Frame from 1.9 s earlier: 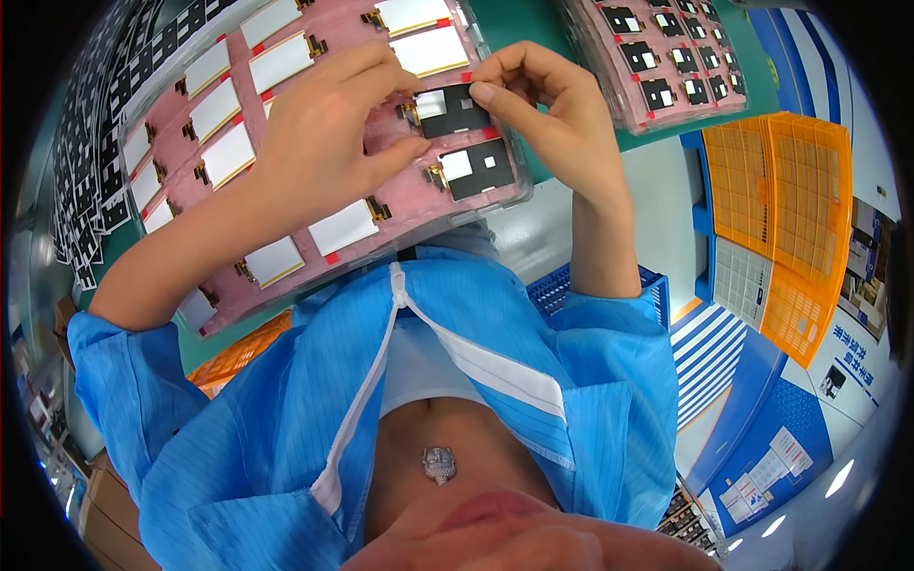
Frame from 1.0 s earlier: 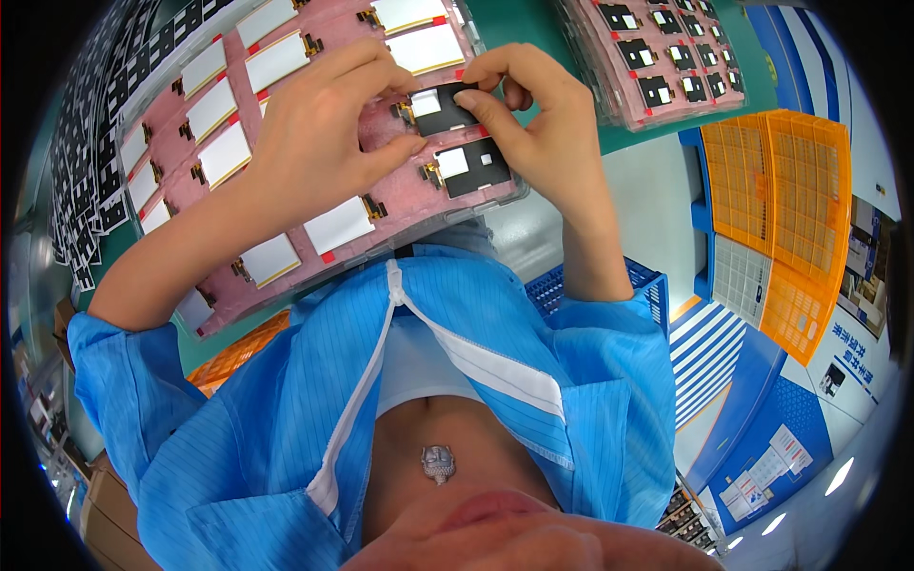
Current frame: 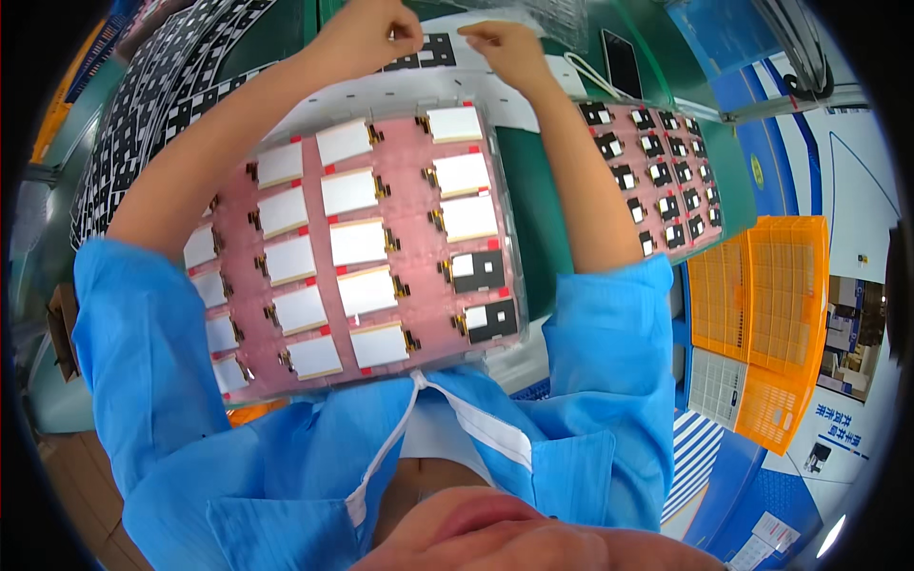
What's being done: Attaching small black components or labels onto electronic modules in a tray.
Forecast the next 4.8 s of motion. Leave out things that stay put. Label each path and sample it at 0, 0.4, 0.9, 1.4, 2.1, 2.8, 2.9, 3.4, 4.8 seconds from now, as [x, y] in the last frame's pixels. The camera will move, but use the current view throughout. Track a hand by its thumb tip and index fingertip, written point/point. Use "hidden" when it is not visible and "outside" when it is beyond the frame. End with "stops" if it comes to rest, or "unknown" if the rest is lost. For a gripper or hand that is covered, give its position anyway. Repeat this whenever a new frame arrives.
black die-cut sticker: [438, 50] [437, 47] [483, 21] [487, 200] [474, 215] [475, 217] [475, 217] hidden [479, 218]
left hand: [413, 52]/[415, 41] [435, 62]/[429, 35] [436, 60]/[424, 30] [417, 212]/[426, 187] [422, 231]/[431, 192] [428, 234]/[438, 195] [427, 234]/[436, 195] [422, 233]/[431, 194] [416, 107]/[431, 86]
right hand: [469, 41]/[463, 33] [445, 45]/[445, 36] [503, 23]/[504, 22] [505, 185]/[510, 175] [488, 191]/[492, 188] stops

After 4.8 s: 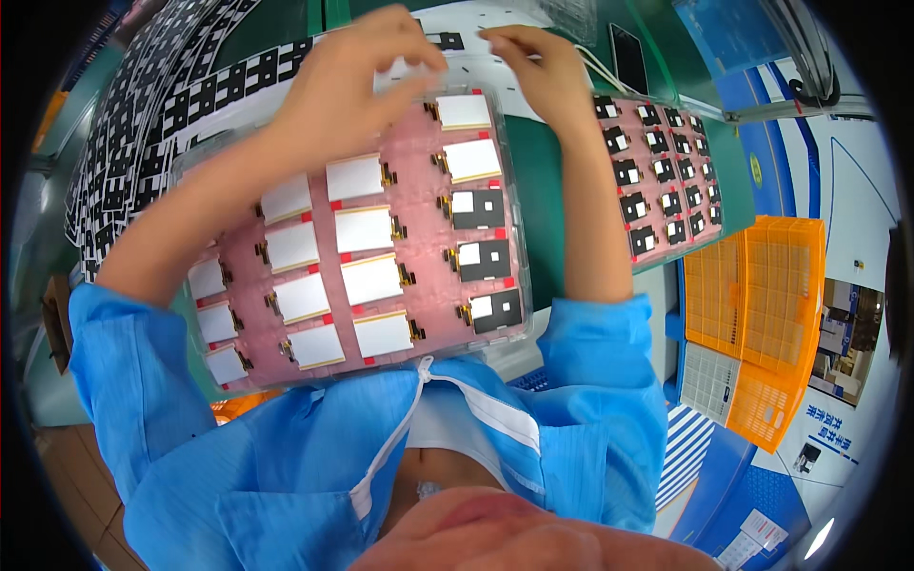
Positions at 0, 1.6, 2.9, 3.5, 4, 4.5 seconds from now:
black die-cut sticker: [447, 41] [529, 137] [476, 155] stops
left hand: [419, 91]/[435, 71] [431, 40]/[435, 21] [432, 174]/[432, 138] [435, 177]/[425, 142] [428, 177]/[425, 139] [438, 176]/[433, 138]
right hand: [494, 45]/[487, 35] [542, 126]/[544, 118] [491, 133]/[494, 129] [483, 137]/[487, 132] [480, 138]/[485, 131] [480, 144]/[492, 120]

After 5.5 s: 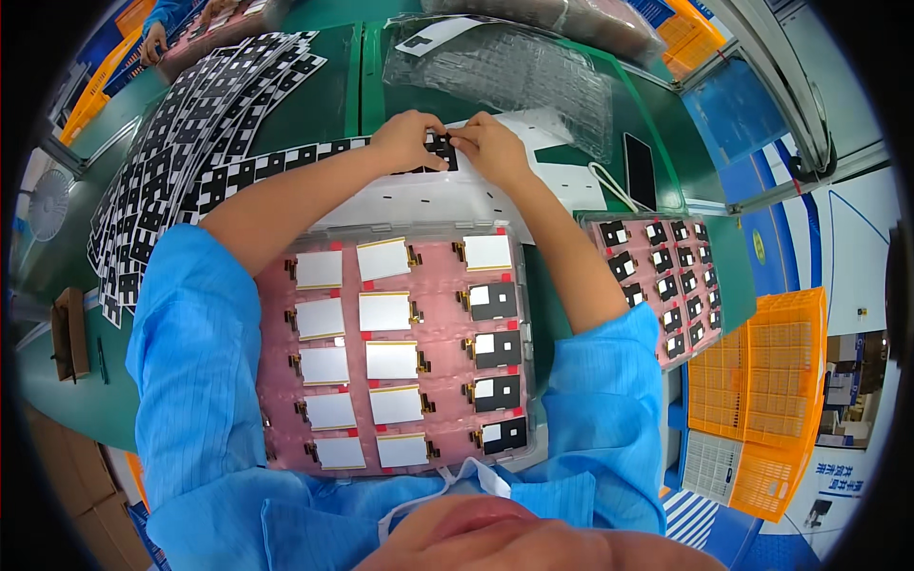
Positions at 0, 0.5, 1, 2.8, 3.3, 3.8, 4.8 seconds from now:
black die-cut sticker: [441, 148] [476, 121] [535, 208] [492, 235] stops
left hand: [442, 172]/[441, 138] [452, 163]/[437, 121] [451, 204]/[456, 195] [452, 258]/[459, 222] stops
right hand: [453, 144]/[449, 134] [471, 124]/[468, 120] [549, 204]/[552, 190] [507, 231]/[507, 221] stops

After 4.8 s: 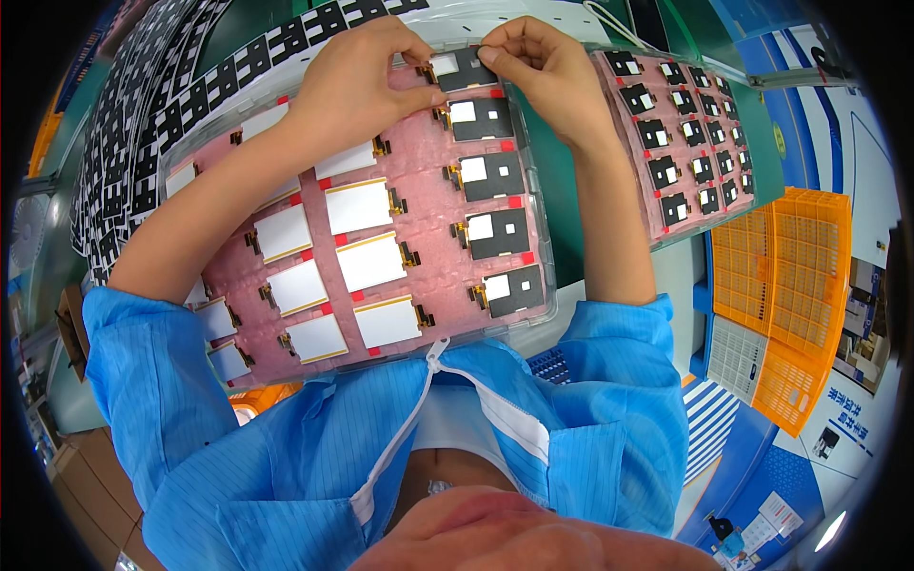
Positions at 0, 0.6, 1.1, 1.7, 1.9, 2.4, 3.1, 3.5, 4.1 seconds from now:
right hand: [480, 57]/[482, 47] [490, 51]/[488, 43] [489, 55]/[488, 46] [479, 51]/[484, 53] [479, 52]/[481, 53] [479, 63]/[480, 48] [478, 66]/[478, 50] outside [429, 5]/outside

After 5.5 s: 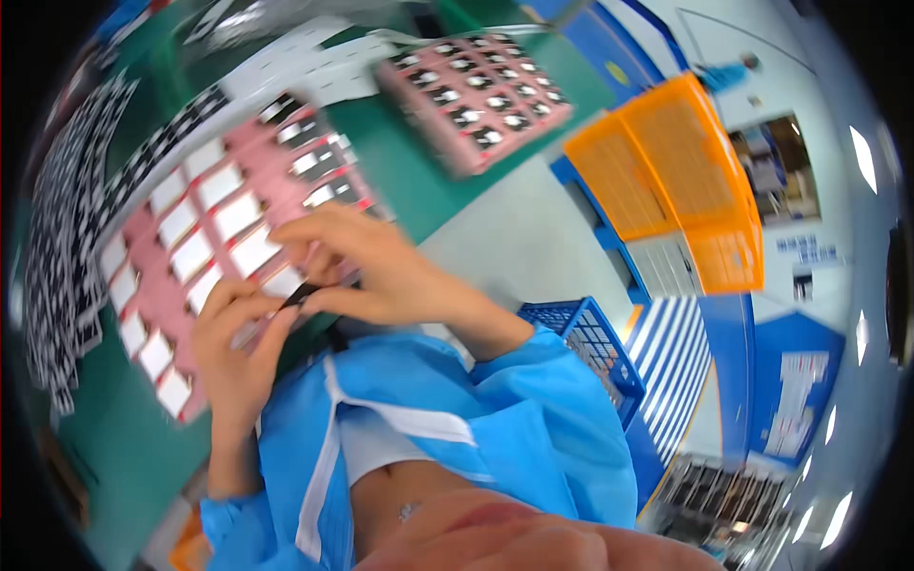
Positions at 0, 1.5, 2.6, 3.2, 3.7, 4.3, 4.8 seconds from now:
black die-cut sticker: [300, 295] [277, 308] stops
left hand: [286, 320]/[274, 303] [275, 335]/[250, 294] [280, 336]/[251, 294] [277, 334]/[251, 295] [277, 335]/[248, 292] [278, 335]/[253, 295] [200, 307]/[182, 268]
right hand: [312, 307]/[275, 242] [271, 290]/[269, 282] [267, 292]/[270, 286] [265, 293]/[266, 286] [270, 293]/[268, 283] [278, 295]/[281, 278] [251, 66]/[242, 71]

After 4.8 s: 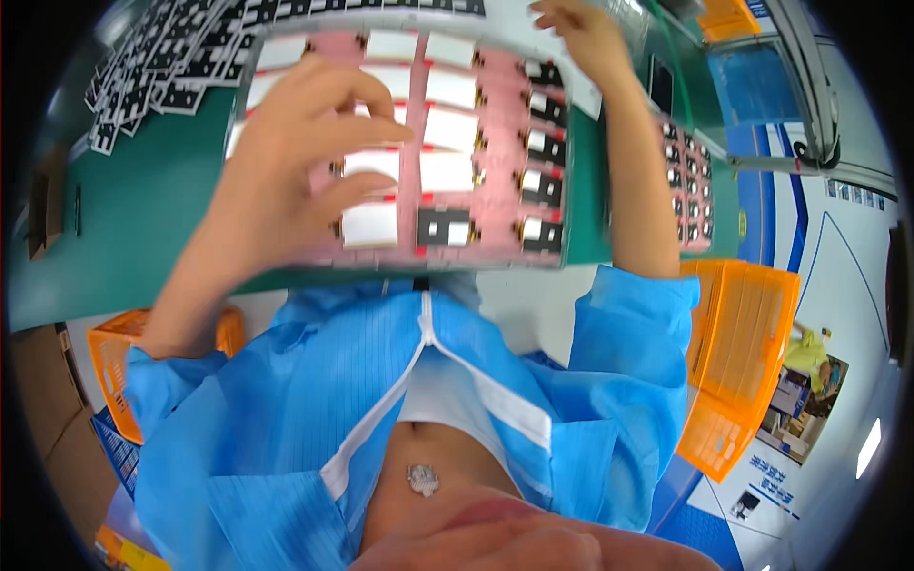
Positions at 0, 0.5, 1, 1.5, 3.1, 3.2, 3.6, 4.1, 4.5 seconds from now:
black die-cut sticker: hidden outside [479, 41] [515, 158] [441, 178] stops
left hand: [372, 175]/[395, 130] [454, 12]/outside [465, 12]/outside [396, 161]/[408, 135] [403, 199]/[417, 148] stops
right hand: [542, 12]/[527, 7] [468, 10]/outside outside [533, 164]/[509, 80] [443, 157]/[447, 153] [441, 157]/[445, 153] [441, 156]/[443, 151] [438, 157]/[446, 151] [440, 169]/[439, 153]

